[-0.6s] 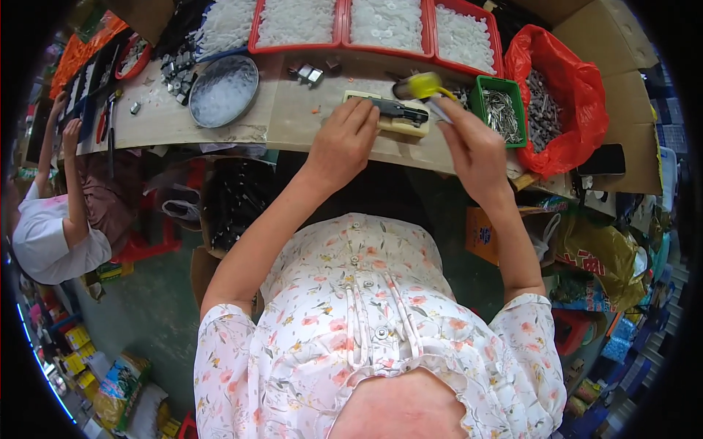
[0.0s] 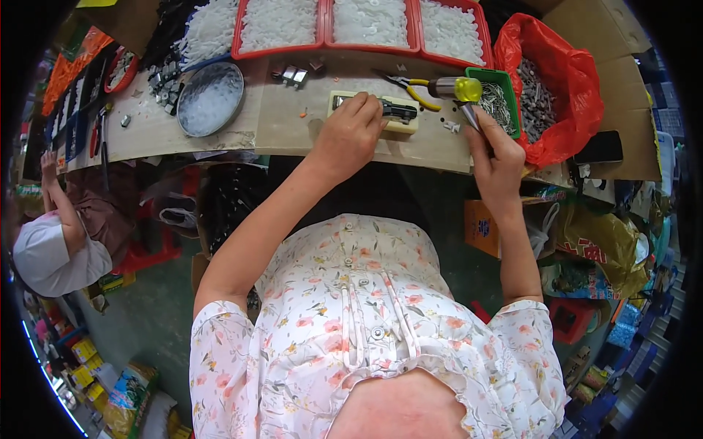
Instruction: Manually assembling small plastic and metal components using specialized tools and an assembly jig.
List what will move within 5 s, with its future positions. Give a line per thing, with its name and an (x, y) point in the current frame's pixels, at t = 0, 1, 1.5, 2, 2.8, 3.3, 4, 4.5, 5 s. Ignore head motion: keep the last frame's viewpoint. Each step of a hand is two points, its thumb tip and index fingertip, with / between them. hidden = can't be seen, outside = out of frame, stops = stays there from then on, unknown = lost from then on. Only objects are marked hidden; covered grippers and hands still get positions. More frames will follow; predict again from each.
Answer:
small mallet with yellow head and black handle: (471, 115) (494, 63) stops
black plastic handle assembly: (390, 109) (379, 87) (355, 104) (364, 83) (354, 140) (351, 107) (357, 119) hidden hidden
yellow-handled pliers: (411, 87) (415, 84) (424, 84) (424, 82) (417, 109) (413, 103) (404, 122) (416, 91) (440, 91)
left hand: (381, 126)/(378, 116) (382, 101)/(380, 76) (368, 114)/(360, 95) (377, 83)/(378, 83) (358, 106)/(380, 138) (374, 118)/(372, 98) (365, 133)/(360, 119) (241, 221)/(223, 205) (244, 221)/(222, 216)
right hand: (463, 131)/(466, 108) (420, 103)/(423, 95) (434, 102)/(432, 99) (444, 112)/(429, 91) (435, 142)/(430, 136) (438, 135)/(418, 106) (430, 140)/(413, 128) (439, 99)/(430, 82) (458, 99)/(452, 84)

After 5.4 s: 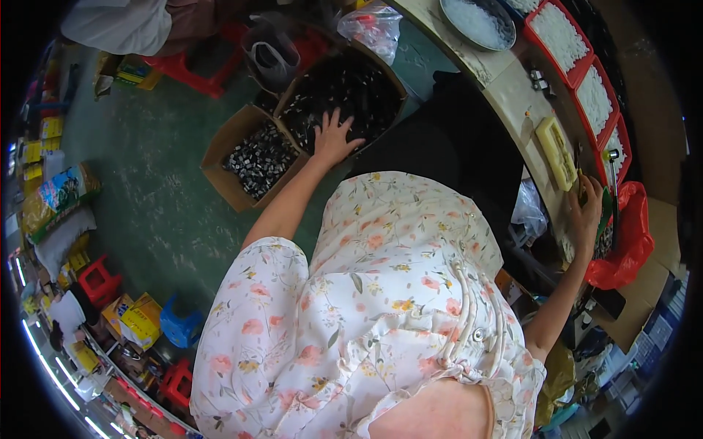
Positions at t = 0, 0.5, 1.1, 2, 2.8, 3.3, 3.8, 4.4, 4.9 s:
left hand: (357, 139)/(348, 114) (326, 146)/(326, 140) (319, 99)/(327, 87) (330, 86)/(332, 75) outside (543, 50)/(572, 49) (541, 66)/(562, 62) (534, 65)/(554, 60) (543, 70)/(563, 64)
right hand: (577, 192)/(586, 177) (588, 203)/(595, 190) (587, 223)/(594, 210) (582, 237)/(589, 224) unknown

